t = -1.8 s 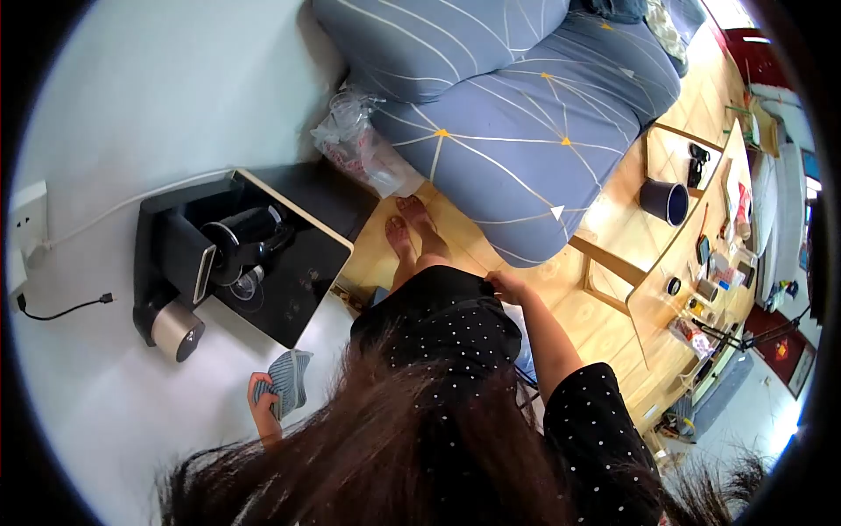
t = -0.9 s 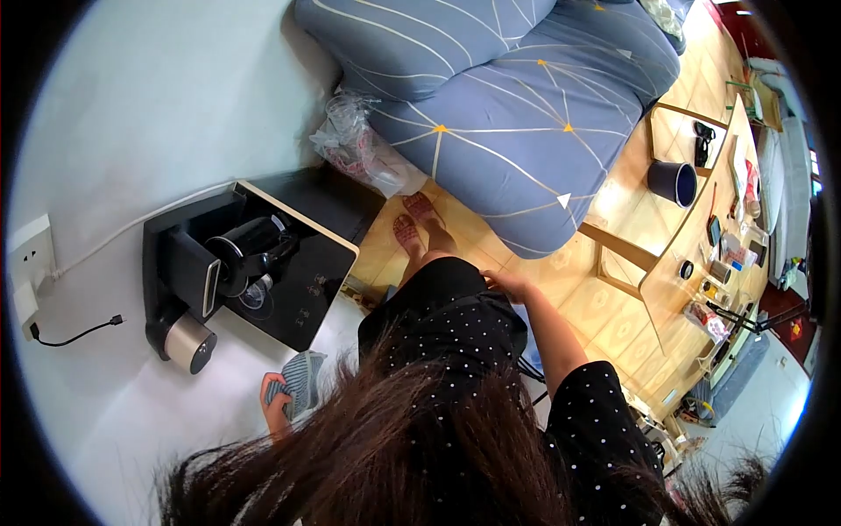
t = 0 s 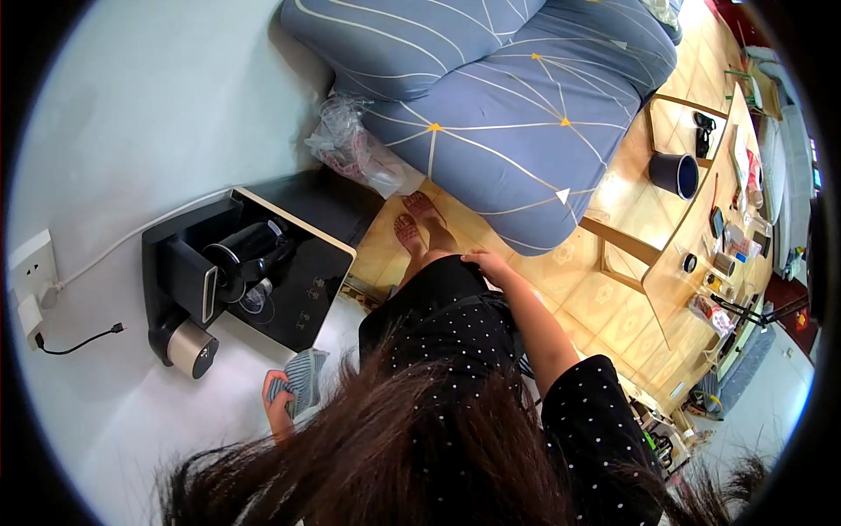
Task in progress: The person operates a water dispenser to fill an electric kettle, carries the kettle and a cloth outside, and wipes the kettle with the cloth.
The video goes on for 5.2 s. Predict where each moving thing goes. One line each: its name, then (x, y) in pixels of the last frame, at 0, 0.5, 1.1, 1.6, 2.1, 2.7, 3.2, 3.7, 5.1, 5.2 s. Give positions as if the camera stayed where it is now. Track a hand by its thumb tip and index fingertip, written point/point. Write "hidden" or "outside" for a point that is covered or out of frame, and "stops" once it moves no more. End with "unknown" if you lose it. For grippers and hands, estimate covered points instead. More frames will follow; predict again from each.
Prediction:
striped teal cloth: (302, 380) (302, 380) (293, 402) (308, 414) (267, 408) (323, 386) (297, 354) (291, 331) hidden hidden
left hand: (288, 395)/(284, 384) (291, 395)/(288, 385) (290, 421)/(286, 410) (306, 428)/(301, 419) (280, 418)/(269, 406) (378, 376)/(386, 367) (419, 359)/(426, 355) (427, 360)/(420, 351) (449, 356)/(456, 361) (444, 360)/(451, 365)
right hand: (464, 258)/(463, 260) (447, 248)/(446, 243) (386, 351)/(378, 348) (401, 283)/(402, 274) (322, 384)/(285, 344) (303, 388)/(290, 367) (277, 359)/(277, 341) (273, 337)/(273, 317) (464, 246)/(479, 248) (460, 253)/(477, 257)

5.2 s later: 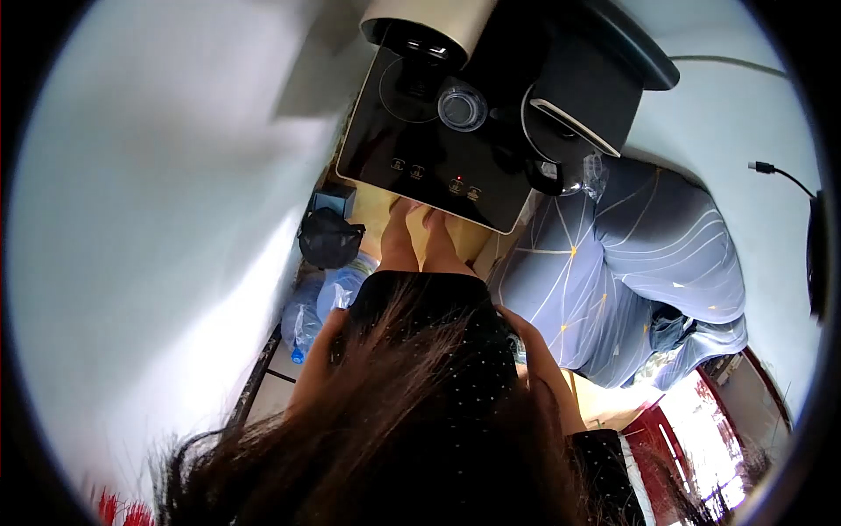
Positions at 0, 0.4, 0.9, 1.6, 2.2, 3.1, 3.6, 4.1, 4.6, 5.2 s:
striped teal cloth: hidden hidden hidden (477, 354) (465, 356) (451, 360) (452, 361) (453, 362) (403, 372) (430, 373)
left hand: (351, 312)/(343, 318) (340, 309)/(331, 310) (323, 282)/(322, 283) (324, 276)/(321, 283) (321, 274)/(315, 279) (318, 274)/(311, 278) (318, 270)/(311, 273) (324, 248)/(314, 251) (327, 227)/(315, 229) (324, 225)/(312, 226)
right hand: (493, 308)/(487, 318) (490, 327)/(492, 326) (474, 313)/(474, 313) (466, 331)/(458, 324) (456, 326)/(450, 330) (445, 326)/(441, 327) (448, 329)/(444, 327) (451, 337)/(445, 340) (412, 345)/(407, 342) (447, 348)/(439, 339)

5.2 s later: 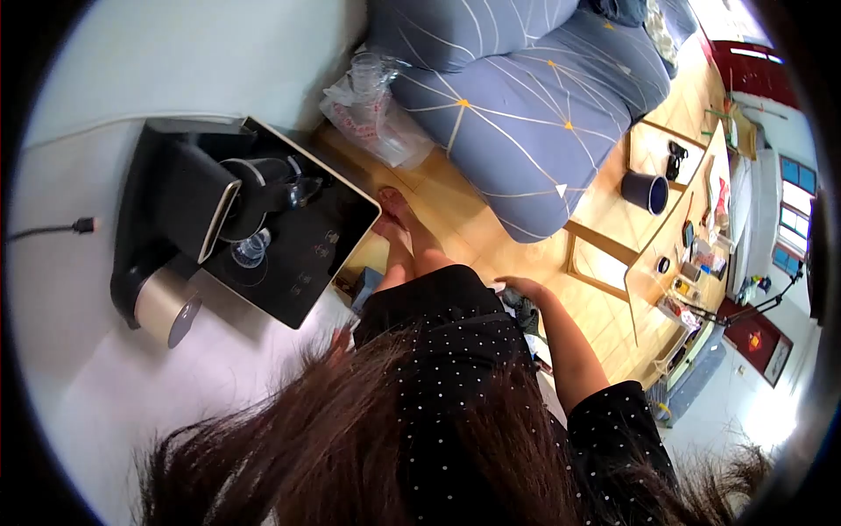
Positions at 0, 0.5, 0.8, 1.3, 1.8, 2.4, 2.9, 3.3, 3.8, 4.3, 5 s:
striped teal cloth: (520, 310) (542, 272) (467, 252) (301, 326) (296, 357) (307, 362) (298, 359) (306, 344) (523, 271) (631, 341) (657, 368)
black electric kettle: (256, 192) (256, 192) (256, 192) (256, 192) (256, 192) (256, 192) (262, 201) (297, 211) (628, 315) (638, 394) (623, 415)
left hand: (347, 339)/(349, 344) (357, 337)/(360, 341) (356, 341)/(349, 344) (302, 338)/(286, 317) (292, 365)/(283, 350) (302, 369)/(292, 354) (297, 375)/(280, 350) (298, 360)/(290, 336) (512, 272)/(516, 252) (639, 338)/(634, 329) (661, 371)/(654, 365)
right hand: (504, 283)/(496, 283) (520, 235)/(507, 236) (440, 196)/(434, 209) (304, 297)/(281, 283) (332, 257)/(301, 251) (341, 256)/(313, 245) (290, 203)/(284, 185) (356, 238)/(344, 212) (612, 359)/(618, 348) (623, 419)/(624, 416) (617, 431)/(613, 432)

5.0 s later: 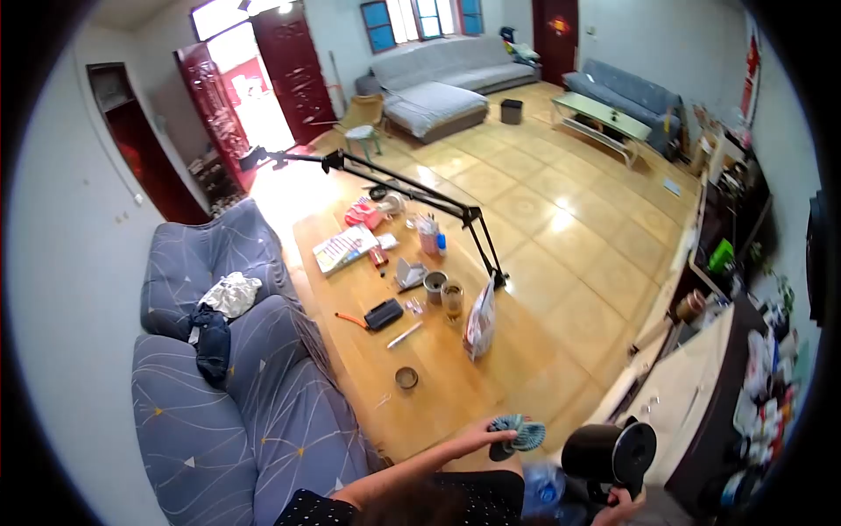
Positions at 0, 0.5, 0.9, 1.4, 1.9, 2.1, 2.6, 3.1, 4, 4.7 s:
striped teal cloth: (515, 434) (613, 310) (615, 274) (577, 189) (521, 144) (498, 141) (434, 111) (391, 99) (315, 107) (274, 110)
black electric kettle: (610, 455) (672, 322) (657, 236) (634, 169) (556, 112) (524, 102) (457, 84) (403, 78) (341, 90) (291, 90)
left hand: (515, 433)/(518, 427) (610, 296)/(611, 307) (611, 259)/(611, 269) (572, 181)/(575, 192) (515, 138)/(516, 147) (488, 136)/(490, 141) (427, 109)/(430, 111) (384, 98)/(385, 100) (310, 107)/(313, 109) (271, 109)/(272, 111)
right hand: (621, 484)/(629, 476) (671, 318)/(669, 313) (659, 244)/(656, 241) (617, 167)/(614, 165) (557, 109)/(553, 108) (531, 100)/(527, 99) (471, 79)/(468, 79) (414, 73)/(412, 74) (349, 80)/(349, 83) (298, 84)/(298, 86)

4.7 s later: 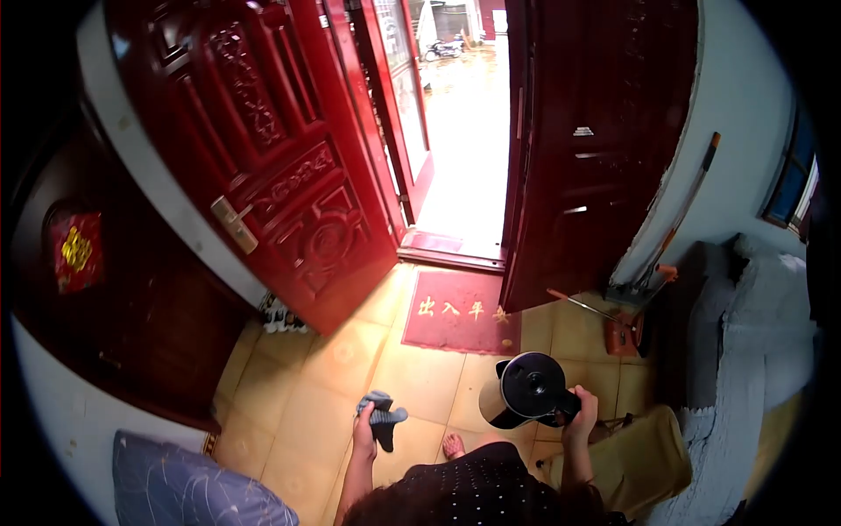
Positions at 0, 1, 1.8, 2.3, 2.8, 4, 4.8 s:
striped teal cloth: (381, 417) hidden (457, 101) (491, 98) (543, 97) (647, 115) (669, 118)
black electric kettle: (526, 389) (464, 133) (488, 112) (514, 95) (557, 104) (665, 123) (679, 106)
right hand: (583, 387)/(568, 405) (487, 131)/(481, 136) (504, 110)/(504, 114) (525, 95)/(521, 97) (564, 102)/(560, 103) (672, 121)/(669, 122) (684, 105)/(685, 108)

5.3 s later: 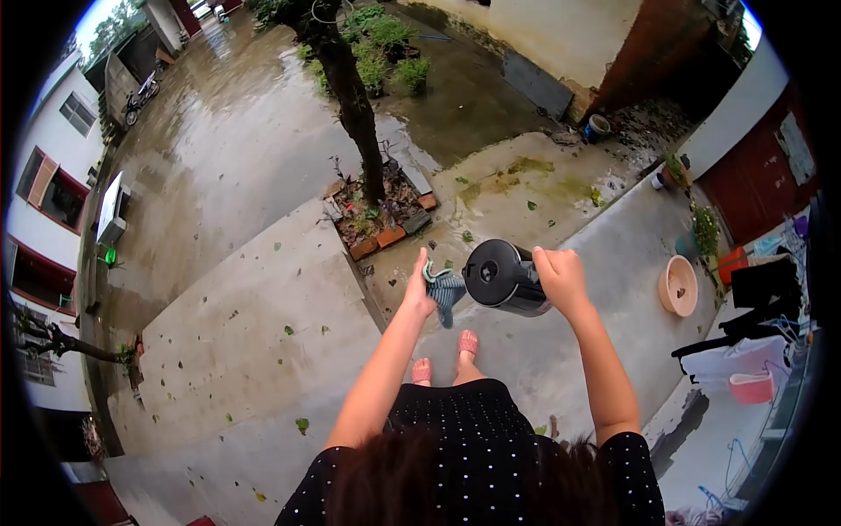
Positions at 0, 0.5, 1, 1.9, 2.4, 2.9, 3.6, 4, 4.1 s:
striped teal cloth: (443, 289) (446, 224) (439, 240) (426, 236) (429, 241) (428, 264) (425, 257) stops
black electric kettle: (503, 276) (518, 225) (508, 211) (501, 222) (488, 239) (491, 230) (479, 227) (472, 221) (472, 218)
left hand: (429, 253)/(436, 262) (409, 199)/(423, 212) (413, 238)/(421, 224) (397, 223)/(409, 212) (414, 237)/(429, 211) (426, 257)/(428, 256) (423, 242)/(421, 234) (415, 238)/(425, 248) (420, 236)/(424, 241)
right hand: (540, 248)/(543, 274) (562, 207)/(560, 232) (533, 182)/(539, 200) (552, 199)/(548, 222) (541, 224)/(535, 235) (537, 208)/(536, 230) (509, 192)/(523, 209) (492, 187)/(510, 205) (492, 185)/(509, 203)

